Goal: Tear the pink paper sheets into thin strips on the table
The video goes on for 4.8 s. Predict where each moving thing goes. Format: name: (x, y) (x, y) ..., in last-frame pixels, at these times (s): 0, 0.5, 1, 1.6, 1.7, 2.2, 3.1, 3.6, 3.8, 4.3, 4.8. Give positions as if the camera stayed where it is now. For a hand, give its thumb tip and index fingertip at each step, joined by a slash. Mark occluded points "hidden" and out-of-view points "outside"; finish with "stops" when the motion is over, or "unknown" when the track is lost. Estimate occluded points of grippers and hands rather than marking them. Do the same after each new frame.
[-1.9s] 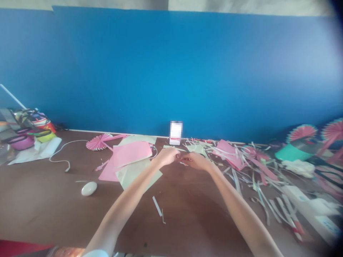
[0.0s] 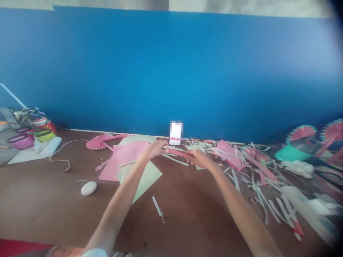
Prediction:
pink paper sheet with pale green backing: (130, 153) (129, 154) (128, 154) (158, 122) (165, 128) (174, 155) (174, 167) (178, 169) (180, 166) stops
narrow folded pink paper: (176, 152) (177, 151) (174, 151) (150, 143) (150, 143) (150, 143) (150, 143) (150, 143) (150, 143) hidden hidden
right hand: (185, 156)/(187, 160) (185, 156)/(187, 159) (181, 156)/(182, 159) (176, 145)/(177, 131) (180, 142)/(183, 127) (188, 143)/(184, 144) (186, 146)/(181, 145) (185, 146)/(181, 146) (187, 142)/(186, 143) (191, 142)/(190, 141) (192, 141)/(192, 142)

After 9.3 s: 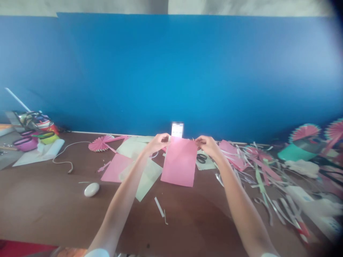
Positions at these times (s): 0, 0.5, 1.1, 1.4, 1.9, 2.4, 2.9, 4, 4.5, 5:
pink paper sheet with pale green backing: (180, 161) (179, 161) (176, 157) (172, 149) (171, 148) (175, 148) (176, 148) (172, 145) (180, 157) (177, 170)
left hand: (173, 143)/(172, 142) (171, 139)/(171, 141) (171, 140)/(172, 140) (165, 138)/(169, 140) (166, 138)/(169, 140) (169, 134)/(170, 131) (166, 132)/(167, 126) (166, 133)/(166, 135) (180, 147)/(183, 144) (175, 141)/(169, 144)
right hand: (195, 143)/(196, 144) (195, 143)/(195, 143) (194, 144)/(193, 144) (192, 145)/(191, 145) (191, 145)/(190, 145) (192, 143)/(190, 142) (196, 138)/(195, 138) (199, 137)/(198, 134) (181, 144)/(176, 142) (179, 149)/(177, 151)

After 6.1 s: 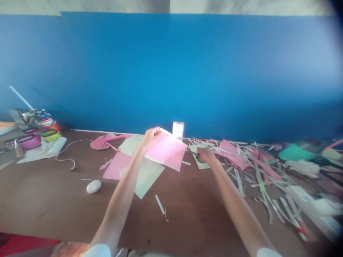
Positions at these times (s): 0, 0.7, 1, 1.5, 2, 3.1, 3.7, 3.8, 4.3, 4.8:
pink paper sheet with pale green backing: (167, 149) (170, 149) (174, 152) (175, 153) (174, 155) (171, 151) (174, 152) (175, 152) (175, 152) (177, 159)
black-handled scissors: (200, 156) (197, 143) (192, 140) (188, 144) stops
left hand: (161, 133)/(156, 137) (163, 131)/(164, 134) (165, 132)/(165, 136) (168, 133)/(168, 137) (168, 133)/(169, 137) (165, 132)/(167, 135) (166, 132)/(167, 136) (168, 133)/(168, 137) (170, 134)/(169, 138) (173, 137)/(172, 141)
right hand: (201, 159)/(197, 154) (201, 147)/(194, 142) (193, 144)/(189, 137) (188, 149)/(183, 142) (187, 150)/(181, 144) stops

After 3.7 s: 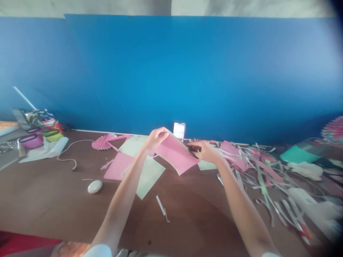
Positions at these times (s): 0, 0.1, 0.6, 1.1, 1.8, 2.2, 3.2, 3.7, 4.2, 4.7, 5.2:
pink paper sheet with pale green backing: (176, 153) (176, 153) (177, 153) (179, 160) (179, 161) (180, 159) (180, 162) (180, 161) (179, 162) (179, 163) (177, 157)
left hand: (168, 133)/(169, 137) (170, 134)/(170, 137) (172, 135)/(171, 138) (175, 138)/(174, 141) stops
right hand: (192, 152)/(185, 146) (193, 152)/(185, 146) (193, 151)/(185, 146) (191, 151)/(184, 146) (192, 147)/(187, 142) (190, 151)/(185, 144) (189, 151)/(184, 146) (190, 150)/(184, 143) (190, 150)/(184, 145) (189, 150)/(184, 145) (194, 148)/(196, 142)

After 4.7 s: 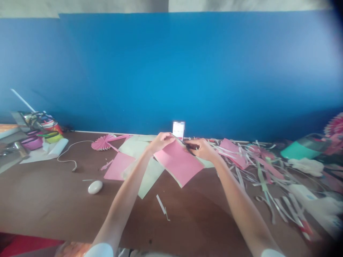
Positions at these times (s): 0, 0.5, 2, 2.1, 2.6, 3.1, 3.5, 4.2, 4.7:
pink paper sheet with pale green backing: (179, 162) (177, 156) (170, 154) (171, 153) (171, 152) (171, 153) (171, 153) stops
black-handled scissors: (189, 146) (192, 142) (190, 144) (190, 145) (193, 146) (195, 147) (199, 147) stops
left hand: (175, 139)/(176, 141) (173, 137)/(175, 139) (164, 132)/(167, 134) stops
right hand: (188, 149)/(183, 144) (194, 147)/(195, 141) (192, 149)/(186, 142) (193, 149)/(186, 142) (193, 150)/(187, 144) (194, 150)/(187, 144) (200, 151)/(191, 145) (200, 151)/(192, 146) (197, 151)/(190, 146)

